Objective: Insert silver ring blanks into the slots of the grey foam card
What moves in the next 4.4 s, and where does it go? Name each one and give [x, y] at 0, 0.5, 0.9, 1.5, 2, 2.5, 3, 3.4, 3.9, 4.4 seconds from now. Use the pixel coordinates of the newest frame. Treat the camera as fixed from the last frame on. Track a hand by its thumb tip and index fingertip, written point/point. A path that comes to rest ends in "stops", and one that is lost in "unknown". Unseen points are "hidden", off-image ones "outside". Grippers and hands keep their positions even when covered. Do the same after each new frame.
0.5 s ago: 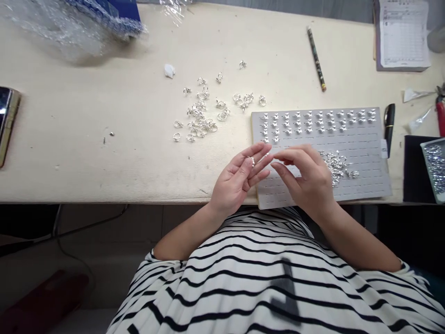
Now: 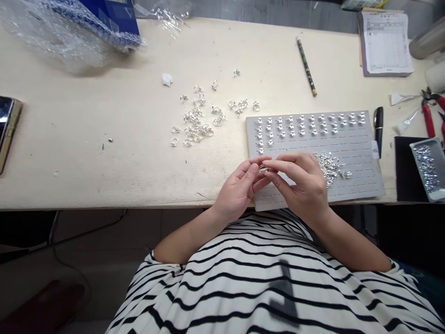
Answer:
bunch of silver ring blanks: [195, 126] [195, 126] [195, 126] [195, 126] [195, 126] [195, 126] [195, 126] [206, 112] [197, 137] [197, 137]
silver ring blank: [265, 171] [268, 169] [271, 168] [273, 157] stops
silver ring blank: hidden [263, 166] [262, 167] [260, 169] [268, 176] [276, 150] stops
left hand: [258, 163]/[268, 159] [267, 170]/[263, 168] [266, 169]/[261, 170] [263, 171]/[260, 171] [265, 180]/[269, 177] [265, 176]/[266, 168] [221, 151]/[196, 120] [224, 132]/[217, 92] [208, 144]/[205, 139] [209, 122]/[200, 136]
right hand: [270, 173]/[262, 164] [275, 172]/[269, 167] [278, 172]/[275, 170] [278, 161]/[275, 161] [274, 182]/[265, 173] [280, 153]/[275, 151] [282, 152]/[279, 146] [281, 160]/[278, 152] [337, 154]/[333, 148] [317, 152]/[312, 151]

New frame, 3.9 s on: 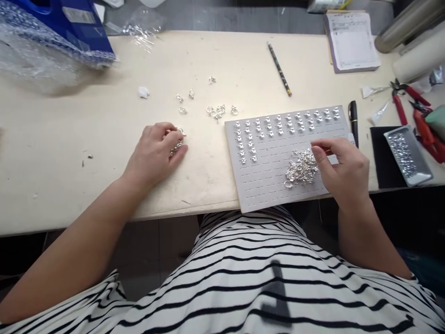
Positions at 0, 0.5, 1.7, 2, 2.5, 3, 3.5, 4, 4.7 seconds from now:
bunch of silver ring blanks: [175, 146] [170, 146] [209, 168] [214, 170] [232, 183] [229, 184] [228, 186] [233, 186] [241, 188]
silver ring blank: hidden [295, 149] [269, 150] [269, 150] [262, 144] [264, 145] [262, 140] stops
left hand: [190, 151]/[187, 146] [183, 130]/[178, 145] [204, 150]/[205, 145] [212, 152]/[213, 148] [239, 166]/[243, 167] [239, 167]/[242, 171] [239, 167]/[242, 171] [241, 165]/[254, 174] [250, 167]/[261, 169]
right hand: [313, 150]/[310, 144] [296, 149]/[292, 149] [271, 148]/[271, 152] [272, 148]/[271, 149] [267, 144]/[261, 146] [268, 143]/[264, 145] [266, 139]/[261, 141] [271, 147]/[267, 146] [264, 165]/[264, 170]

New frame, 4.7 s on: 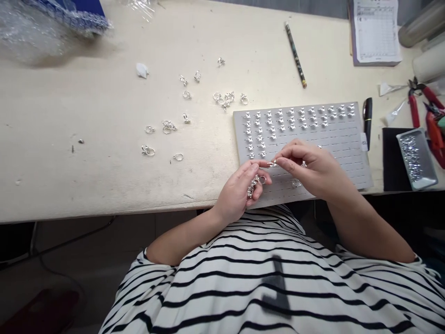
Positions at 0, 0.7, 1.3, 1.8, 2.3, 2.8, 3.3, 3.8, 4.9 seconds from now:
bunch of silver ring blanks: [253, 186] [253, 185] [256, 198] [255, 193] stops
silver ring blank: [273, 163] [273, 177] [277, 189] [274, 146] stops
left hand: [261, 163]/[271, 165] [274, 178]/[269, 188] [277, 184]/[273, 196] [269, 170]/[277, 190] [267, 169]/[276, 190] [268, 170]/[275, 189] [267, 169]/[275, 190] [264, 166]/[275, 187] [270, 175]/[264, 189]
right hand: [276, 162]/[274, 167] [275, 180]/[274, 179] [283, 190]/[271, 185] [276, 147]/[272, 147] [275, 147]/[272, 148] [274, 139]/[262, 140] [274, 139]/[263, 139] [269, 176]/[262, 163] [281, 186]/[268, 176]

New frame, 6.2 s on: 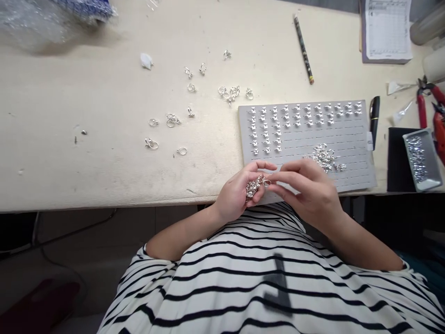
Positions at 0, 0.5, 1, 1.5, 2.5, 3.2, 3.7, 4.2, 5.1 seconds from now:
bunch of silver ring blanks: [253, 187] [250, 180] [245, 177] [226, 176] [235, 178] [236, 178] [228, 175] [229, 175] [246, 188]
silver ring blank: [266, 182] [273, 176] [267, 176] [259, 159] stops
silver ring blank: hidden hidden hidden hidden [251, 173] [248, 184] [270, 159] [269, 157] hidden
silver ring blank: hidden hidden hidden hidden [242, 158] [243, 157] [236, 155] [236, 155] [264, 163]
left hand: [262, 174]/[275, 170] [271, 174]/[274, 179] [270, 172]/[266, 177] [226, 150]/[237, 156] [225, 156]/[244, 136] [227, 154]/[244, 137] [219, 153]/[235, 132] [220, 154]/[232, 134] [245, 163]/[262, 147]
right hand: [272, 183]/[269, 176] [276, 180]/[277, 179] [269, 184]/[269, 178] [266, 164]/[261, 164] [257, 180]/[256, 178] [253, 188]/[249, 186] [271, 163]/[270, 158] [265, 160]/[269, 159] [270, 168]/[267, 167]

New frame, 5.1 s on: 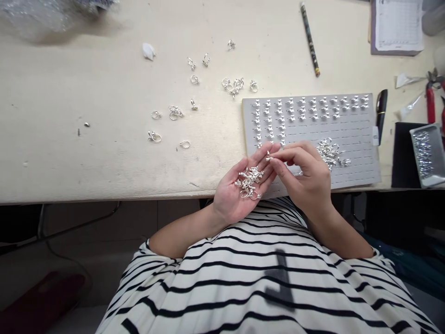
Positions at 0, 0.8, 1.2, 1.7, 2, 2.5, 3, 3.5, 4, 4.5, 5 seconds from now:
bunch of silver ring blanks: [249, 182] [243, 191] [247, 183] [261, 186] [272, 179] [275, 161] [278, 141] [290, 171] [289, 175] stops
silver ring blank: [268, 157] [288, 157] [282, 152] stops
silver ring blank: hidden hidden hidden hidden [280, 169] [304, 167] [326, 124] [291, 126] stops
left hand: [249, 157]/[266, 140] [248, 168]/[269, 164] [256, 159]/[257, 179] [270, 157]/[284, 174] [280, 156]/[289, 171] [310, 165]/[293, 180] [287, 126]/[306, 131] [292, 153]/[313, 153] [290, 157]/[317, 166] [284, 152]/[311, 159] [303, 163]/[312, 155]
right hand: [274, 162]/[271, 161] [288, 163]/[286, 160] [283, 153]/[283, 153] [269, 183]/[266, 177] [285, 170]/[282, 170] [307, 174]/[309, 161] [325, 133]/[320, 125] [297, 130]/[291, 131] [296, 130]/[291, 131] [302, 169]/[295, 159] [317, 160]/[316, 156]

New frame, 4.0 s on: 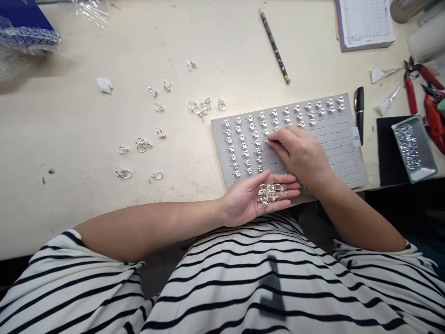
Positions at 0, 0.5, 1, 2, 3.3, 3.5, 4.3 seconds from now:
bunch of silver ring blanks: [270, 193] [266, 191] [266, 196] [261, 186] stops
silver ring blank: hidden hidden [289, 175] [286, 141] [280, 138] stops
silver ring blank: hidden hidden hidden hidden hidden [315, 129] [304, 140]
left hand: [269, 172]/[296, 182] [263, 168]/[289, 176] [280, 181]/[289, 171] [287, 184]/[285, 186] [288, 189]/[282, 188] stops
right hand: [273, 143]/[268, 144] [281, 187]/[271, 179] [296, 175]/[293, 172] [295, 137]/[287, 137] [288, 133]/[289, 134] [317, 133]/[312, 133] [308, 143]/[305, 142]

